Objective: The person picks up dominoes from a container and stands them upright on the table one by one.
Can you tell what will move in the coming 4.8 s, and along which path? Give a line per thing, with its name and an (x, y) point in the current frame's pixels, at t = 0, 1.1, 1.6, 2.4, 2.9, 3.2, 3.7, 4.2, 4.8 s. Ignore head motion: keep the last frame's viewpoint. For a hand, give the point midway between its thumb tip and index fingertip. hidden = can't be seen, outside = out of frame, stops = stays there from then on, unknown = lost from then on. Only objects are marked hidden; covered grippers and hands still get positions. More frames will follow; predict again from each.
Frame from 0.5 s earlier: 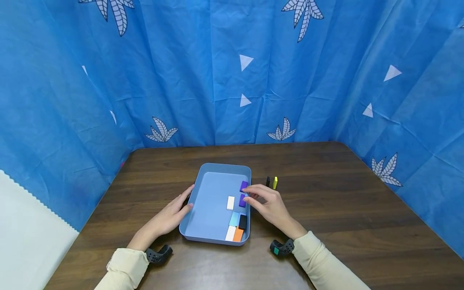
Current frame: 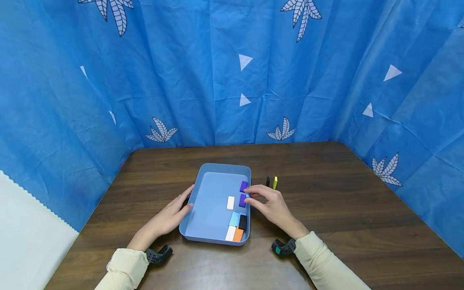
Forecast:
blue domino: (247, 196) (259, 185) (267, 179) (276, 175) (279, 173) (280, 173) (282, 174) (281, 176) (281, 179)
right hand: (245, 199) (257, 187) (265, 181) (274, 175) (277, 174) (279, 173) (280, 174) (281, 176) (280, 179)

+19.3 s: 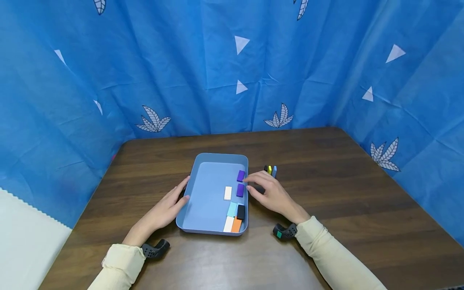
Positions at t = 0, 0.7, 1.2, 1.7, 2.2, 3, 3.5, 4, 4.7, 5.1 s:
white domino: (228, 193) (228, 193) (228, 193) (228, 193) (227, 194) (227, 195) (225, 195) (227, 187) (231, 186) (234, 185)
right hand: (245, 186) (238, 190) (235, 190) (227, 193) (226, 197) (224, 201) (223, 198) (225, 191) (228, 191) (232, 189)

